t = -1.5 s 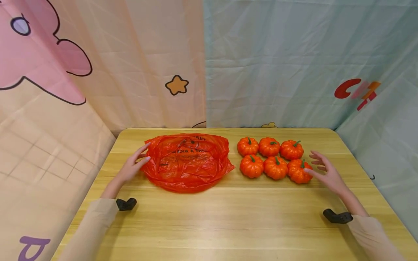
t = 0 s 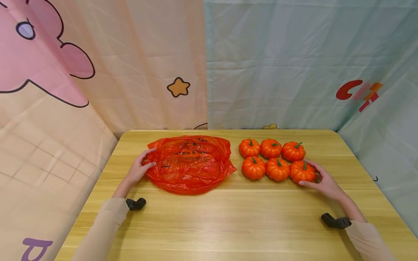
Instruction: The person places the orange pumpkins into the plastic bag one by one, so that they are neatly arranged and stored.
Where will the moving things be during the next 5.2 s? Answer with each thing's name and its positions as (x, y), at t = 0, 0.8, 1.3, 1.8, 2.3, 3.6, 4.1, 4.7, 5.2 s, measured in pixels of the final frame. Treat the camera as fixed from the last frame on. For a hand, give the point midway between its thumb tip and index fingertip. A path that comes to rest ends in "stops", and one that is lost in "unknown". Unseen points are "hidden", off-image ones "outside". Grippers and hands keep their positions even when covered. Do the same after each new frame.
small orange pumpkin: (302, 173) (302, 172) (303, 172) (305, 167) (301, 162) (239, 154) (214, 151) (192, 144) (181, 143)
right hand: (304, 171) (305, 172) (306, 171) (308, 166) (302, 160) (238, 153) (212, 149) (189, 143) (177, 141)

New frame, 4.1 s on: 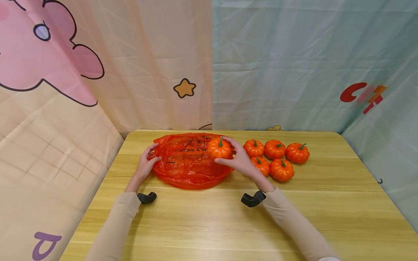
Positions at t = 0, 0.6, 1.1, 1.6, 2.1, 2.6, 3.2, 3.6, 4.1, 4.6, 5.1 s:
small orange pumpkin: (219, 150) (198, 144) (187, 142) (180, 144) (177, 147) stops
right hand: (217, 148) (195, 143) (183, 141) (177, 143) (173, 146) (171, 146) (172, 147) (174, 145) (178, 141) (186, 140) (203, 138)

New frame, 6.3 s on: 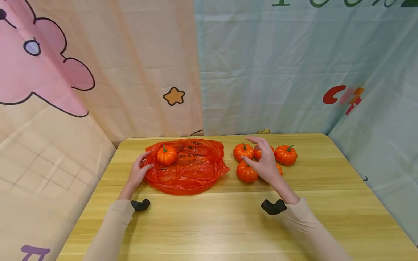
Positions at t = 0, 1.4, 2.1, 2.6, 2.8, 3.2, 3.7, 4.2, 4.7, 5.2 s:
small orange pumpkin: (285, 155) (285, 155) (285, 155) (286, 154) (286, 154) (287, 155) (288, 155) (290, 153) (284, 149) (266, 145)
right hand: (243, 149) (292, 151) (290, 149) (288, 152) (288, 152) unknown

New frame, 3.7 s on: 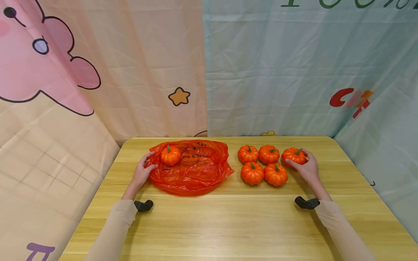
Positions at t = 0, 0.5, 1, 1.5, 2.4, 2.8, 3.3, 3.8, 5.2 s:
small orange pumpkin: (294, 158) (295, 156) (290, 152) (271, 148) (239, 146) (227, 147) (212, 149) (202, 150) (191, 153)
right hand: (296, 155) (298, 153) (291, 149) (272, 144) (237, 145) (225, 146) (210, 147) (198, 148) (188, 152)

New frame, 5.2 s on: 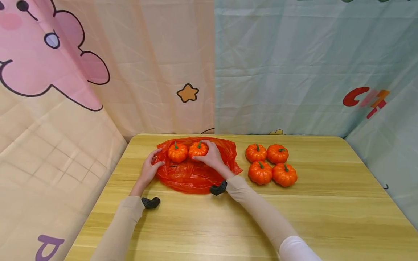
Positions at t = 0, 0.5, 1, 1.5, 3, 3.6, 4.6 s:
right hand: (195, 149) (194, 149) (197, 151) (197, 151) (199, 149) (209, 144) (238, 145)

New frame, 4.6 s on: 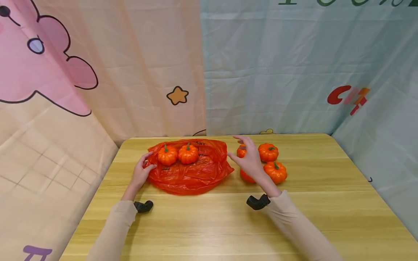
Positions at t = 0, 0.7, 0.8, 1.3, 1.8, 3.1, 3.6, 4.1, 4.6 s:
small orange pumpkin: (276, 173) (276, 173) (276, 173) (276, 173) (276, 173) (276, 173) (279, 170) (276, 161) (260, 157)
right hand: (229, 146) (253, 153) (258, 154) (272, 162) (274, 167) (277, 172) (280, 168) (278, 160) (260, 156)

